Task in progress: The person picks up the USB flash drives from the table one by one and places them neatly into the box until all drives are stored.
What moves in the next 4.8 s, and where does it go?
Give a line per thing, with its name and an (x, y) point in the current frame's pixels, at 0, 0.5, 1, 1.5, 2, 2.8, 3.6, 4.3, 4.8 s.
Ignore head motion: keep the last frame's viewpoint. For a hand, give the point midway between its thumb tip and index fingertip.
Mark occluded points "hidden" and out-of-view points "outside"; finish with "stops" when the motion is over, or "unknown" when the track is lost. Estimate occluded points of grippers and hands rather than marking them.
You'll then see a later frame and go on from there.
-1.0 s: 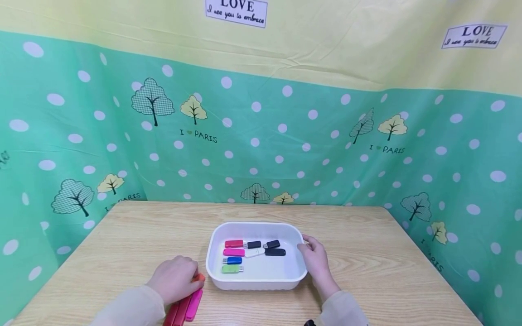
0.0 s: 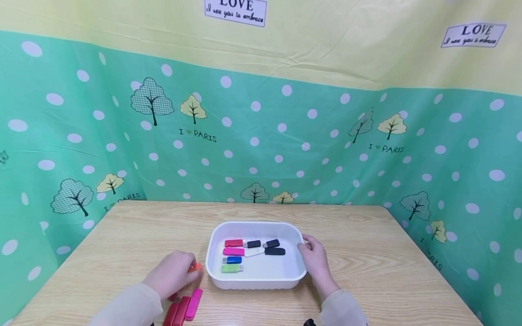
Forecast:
orange USB flash drive: (197, 267) (196, 253) (213, 243) (235, 245) (251, 248) (259, 251) (261, 259) stops
left hand: (193, 277) (195, 261) (211, 252) (233, 253) (245, 253) (252, 255) (255, 263) stops

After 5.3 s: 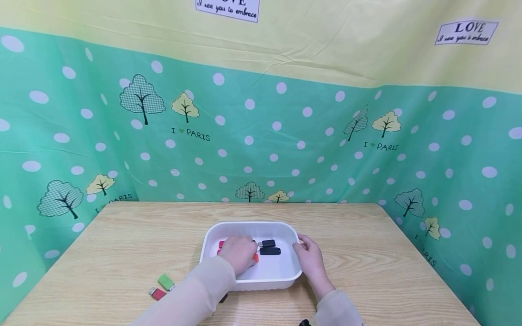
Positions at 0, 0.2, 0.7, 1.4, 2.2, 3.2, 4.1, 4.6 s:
left hand: (249, 263) (249, 262) (248, 261) (244, 257) (223, 253) (179, 270) (167, 285) (167, 290)

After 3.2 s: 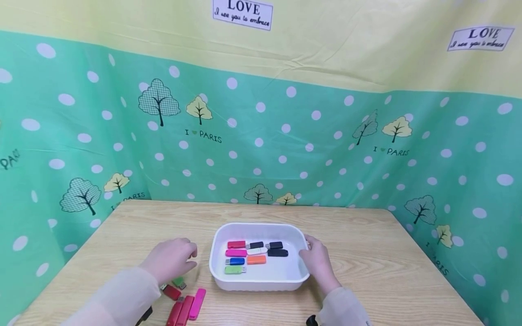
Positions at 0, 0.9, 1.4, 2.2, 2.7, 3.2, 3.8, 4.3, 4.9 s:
green USB flash drive: (179, 283) (181, 284) (183, 283) (186, 281) (189, 280) (190, 280) (191, 270) (192, 259) (218, 248)
left hand: (189, 266) (178, 281) (178, 285) (183, 289) (184, 289) (184, 289) (188, 281) (192, 267) (218, 251)

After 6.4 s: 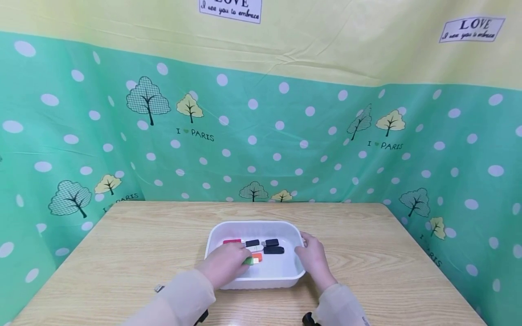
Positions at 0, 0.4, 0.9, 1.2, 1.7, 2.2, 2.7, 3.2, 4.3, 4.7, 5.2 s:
left hand: (245, 267) (250, 268) (251, 269) (251, 272) (251, 274) (251, 270) (249, 264) (222, 258) (160, 293) (158, 299) (160, 297)

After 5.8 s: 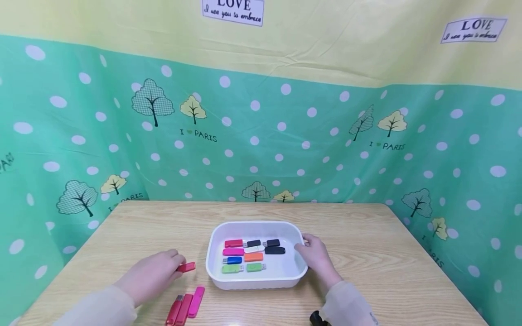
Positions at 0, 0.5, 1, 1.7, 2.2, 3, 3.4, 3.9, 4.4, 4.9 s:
red USB flash drive: (187, 267) (219, 251) (258, 246) (277, 239) (282, 247) (279, 256) (279, 258) (275, 258) stops
left hand: (178, 277) (211, 259) (247, 252) (267, 243) (275, 249) (267, 257) (270, 257) (268, 253) (258, 251) (241, 253)

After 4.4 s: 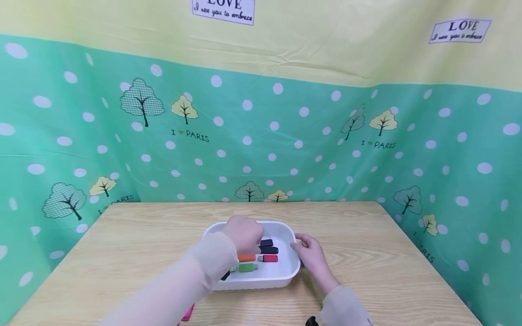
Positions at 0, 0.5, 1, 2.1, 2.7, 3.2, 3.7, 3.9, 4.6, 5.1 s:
pink USB flash drive: (188, 313) (188, 313) (188, 313) (189, 302) (194, 296) (195, 289) (191, 276) (189, 268) (207, 249) (243, 247)
left hand: (252, 252) (234, 254) (206, 263) (186, 306) (186, 303) (186, 299) (186, 287) (184, 280) (203, 258) (237, 256)

